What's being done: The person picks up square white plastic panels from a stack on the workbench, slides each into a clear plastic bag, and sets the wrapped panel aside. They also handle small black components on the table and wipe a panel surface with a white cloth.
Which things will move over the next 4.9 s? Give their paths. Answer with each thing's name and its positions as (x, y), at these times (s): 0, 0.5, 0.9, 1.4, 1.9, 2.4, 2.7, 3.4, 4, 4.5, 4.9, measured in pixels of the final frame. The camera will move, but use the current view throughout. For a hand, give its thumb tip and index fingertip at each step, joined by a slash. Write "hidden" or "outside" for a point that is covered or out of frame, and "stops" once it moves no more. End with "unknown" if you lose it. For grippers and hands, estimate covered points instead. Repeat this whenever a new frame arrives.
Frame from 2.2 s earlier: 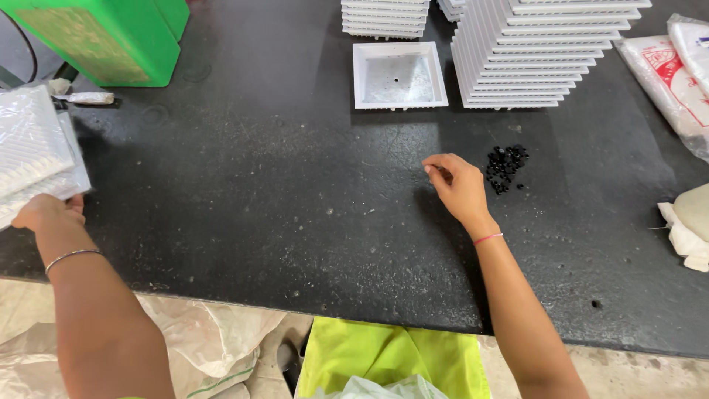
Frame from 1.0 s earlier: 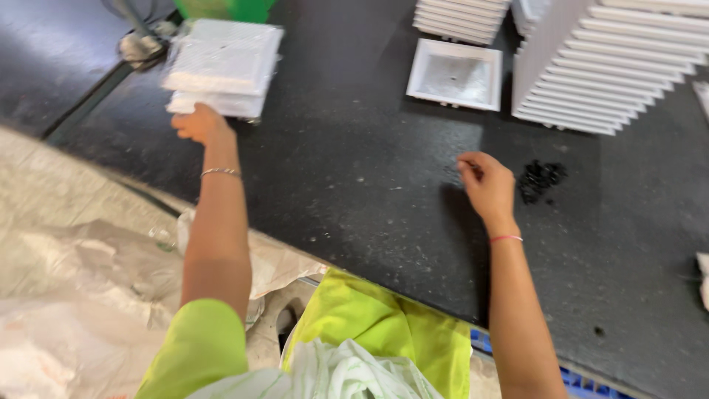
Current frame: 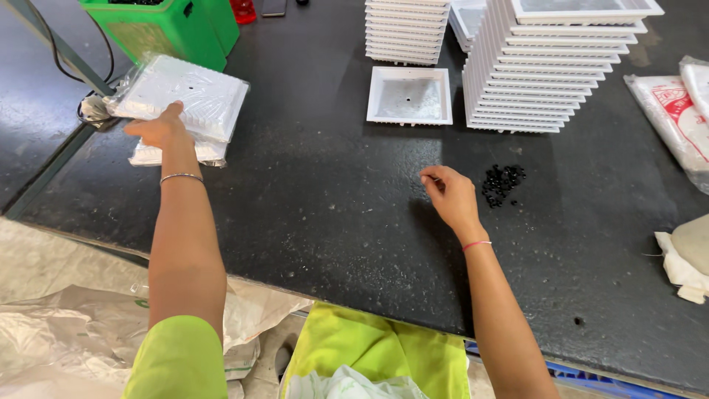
white square ribbed panel: (183, 96) (248, 110) (333, 174) (367, 178) (369, 193) (369, 205) (375, 200) (385, 202) (387, 210) (341, 198) (326, 200)
white square ribbed panel: hidden hidden hidden (346, 173) (341, 187) (337, 223) (341, 222) (349, 214) (362, 191) (337, 180) hidden
clear plastic bag: (179, 95) (246, 110) (333, 174) (360, 180) (357, 189) (359, 208) (365, 206) (373, 206) (374, 195) (326, 184) (325, 203)
left hand: (179, 92)/(133, 108) (222, 86)/(185, 75) (336, 143)/(320, 115) (359, 130)/(362, 129) (355, 155)/(359, 135) (370, 164)/(373, 148) (370, 165)/(374, 152) (362, 175)/(369, 166) (366, 122)/(360, 123) (311, 107)/(311, 117) (333, 151)/(327, 155)
right hand: (424, 177)/(424, 173) (423, 182)/(421, 177) (418, 186)/(417, 179) (392, 167)/(393, 144) (376, 171)/(370, 160) (384, 176)/(380, 166) (387, 179)/(383, 168) (396, 183)/(393, 168) (401, 181)/(396, 170) (371, 201)/(366, 182) (379, 193)/(354, 173)

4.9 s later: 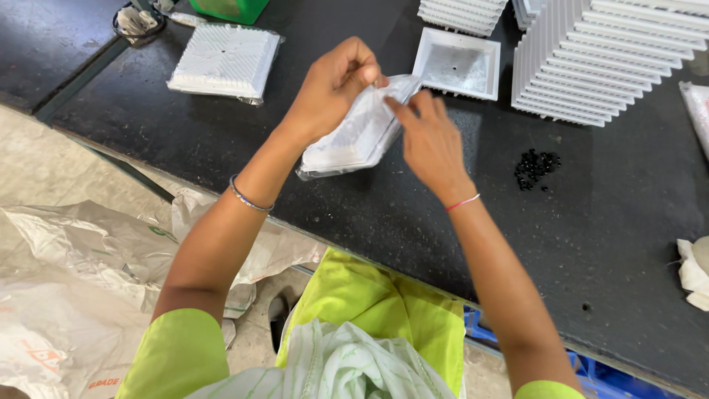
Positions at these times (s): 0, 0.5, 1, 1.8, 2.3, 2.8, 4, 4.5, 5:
white square ribbed panel: (354, 131) (379, 149) (379, 149) (371, 139) (362, 141) (360, 142) (370, 142) (438, 147) (446, 147)
clear plastic bag: (357, 125) (380, 147) (398, 152) (391, 138) (380, 139) (382, 144) (384, 146) (341, 132) (342, 130)
left hand: (378, 70)/(369, 75) (429, 136)/(421, 133) (439, 144)/(438, 130) (359, 100)/(345, 99) (346, 101)/(334, 103) (341, 98)/(329, 101) (327, 101)/(320, 108) (280, 80)/(274, 89) (361, 151)/(367, 106)
right hand: (408, 128)/(388, 103) (467, 155)/(454, 140) (443, 145)/(453, 139) (445, 138)/(442, 128) (440, 152)/(434, 133) (471, 152)/(455, 147) (421, 149)/(421, 153) (490, 151)/(486, 156) (500, 152)/(495, 157)

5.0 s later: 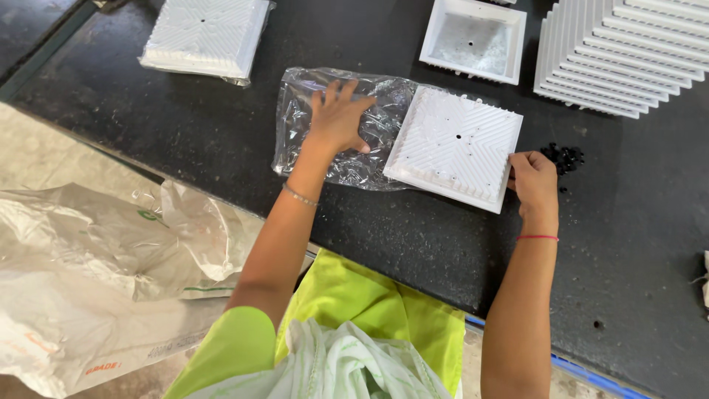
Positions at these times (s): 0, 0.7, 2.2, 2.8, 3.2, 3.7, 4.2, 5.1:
white square ribbed panel: (455, 145) (450, 150) (478, 142) (449, 139) (446, 142) (460, 149) (467, 150) (456, 156)
clear plastic bag: (343, 129) (342, 131) (196, 201) hidden hidden hidden hidden hidden
left hand: (364, 152)/(371, 102) (300, 108)/(294, 91) (211, 198)/(192, 203) (236, 211)/(223, 212) (221, 197)/(202, 189) (146, 241)/(123, 229) (390, 90)/(382, 64) (410, 134)/(409, 99)
right hand: (513, 154)/(508, 159) (510, 163)/(503, 166) (531, 160)/(526, 163) (503, 152)/(499, 157) (500, 155)/(496, 160) (516, 165)/(510, 169) (538, 172)/(533, 167) (518, 165)/(518, 152)

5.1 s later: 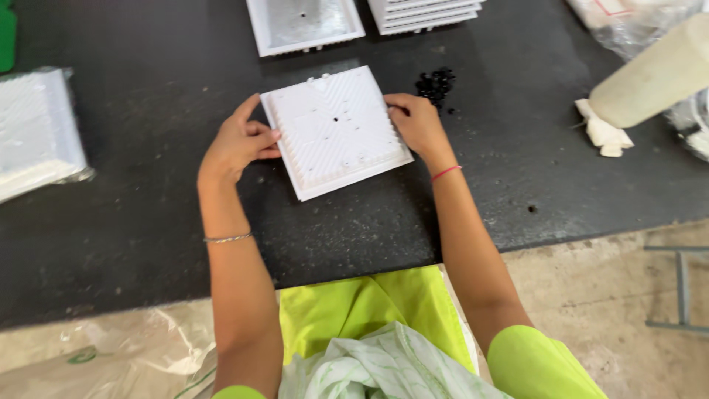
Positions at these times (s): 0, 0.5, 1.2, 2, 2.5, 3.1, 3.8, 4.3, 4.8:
small black grommet: hidden hidden hidden hidden (326, 124) (324, 127) (335, 124) (340, 123) (346, 122)
left hand: (278, 134)/(259, 99) (282, 137)/(263, 101) (255, 112)/(239, 97) (260, 111)/(247, 99) (244, 111)/(232, 100) (241, 112)/(227, 103) (242, 113)/(228, 104) (249, 108)/(236, 98) (284, 119)/(284, 134)
right hand: (393, 108)/(387, 96) (458, 94)/(458, 81) (454, 123)/(456, 112) (428, 107)/(431, 95) (331, 126)/(321, 116) (330, 130)/(319, 119) (339, 127)/(308, 74) (344, 123)/(313, 70) (405, 78)/(405, 80)

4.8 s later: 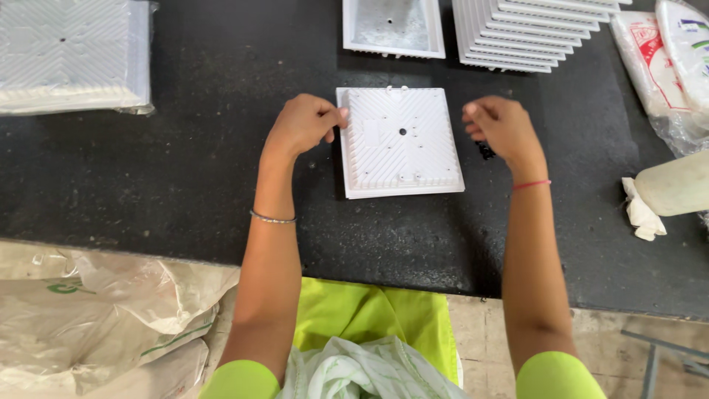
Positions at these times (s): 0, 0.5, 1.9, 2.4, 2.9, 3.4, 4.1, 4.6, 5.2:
white square ribbed panel: (400, 140) (425, 131) (454, 88) (455, 92) (403, 38) (376, 33) (413, 48) (409, 54) (423, 62)
small black grommet: (402, 132) (434, 122) (462, 88) (458, 95) (409, 44) (386, 39) (416, 55) (408, 62) (419, 70)
left hand: (344, 112)/(339, 126) (361, 107)/(366, 100) (366, 61)/(390, 31) (378, 77)/(392, 48) (344, 76)/(351, 39) (331, 81)/(332, 34) (353, 90)/(355, 42) (362, 96)/(356, 46) (361, 101)/(362, 56)
right hand: (468, 107)/(465, 109) (492, 133)/(480, 141) (532, 102)/(526, 92) (525, 102)/(528, 86) (506, 108)/(508, 87) (478, 117)/(467, 104) (465, 123)/(459, 124) (436, 127)/(419, 124) (437, 130)/(426, 122)

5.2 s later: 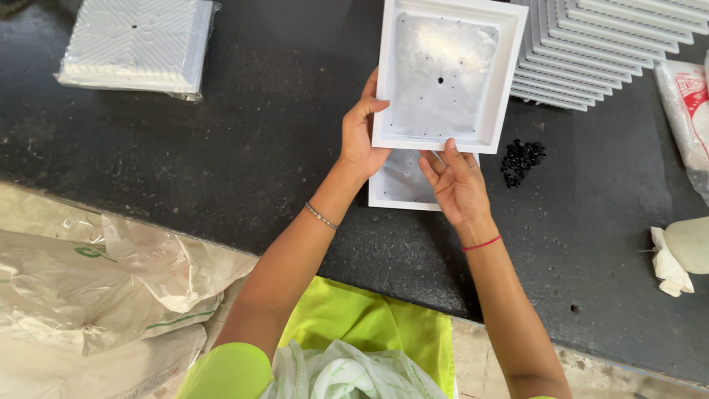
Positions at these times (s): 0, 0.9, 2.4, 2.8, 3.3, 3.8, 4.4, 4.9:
white square ribbed panel: (446, 75) (435, 71) (411, 22) (409, 22) (410, 22) (410, 19) (411, 24) (409, 30)
small black grommet: (440, 80) (430, 76) (407, 27) (406, 29) (407, 28) (408, 24) (408, 27) (408, 30)
left hand: (382, 103)/(390, 63) (304, 60)/(308, 45) (276, 54)/(291, 44) (278, 54)/(292, 46) (278, 52)/(291, 46) (282, 53)/(295, 47) (285, 58)/(297, 52) (312, 73)/(323, 70)
right hand: (452, 141)/(443, 133) (457, 118)/(449, 116) (424, 37)/(421, 51) (413, 50)/(419, 68) (423, 59)/(415, 55) (423, 59)/(415, 54) (414, 60)/(409, 59) (447, 74)/(447, 65)

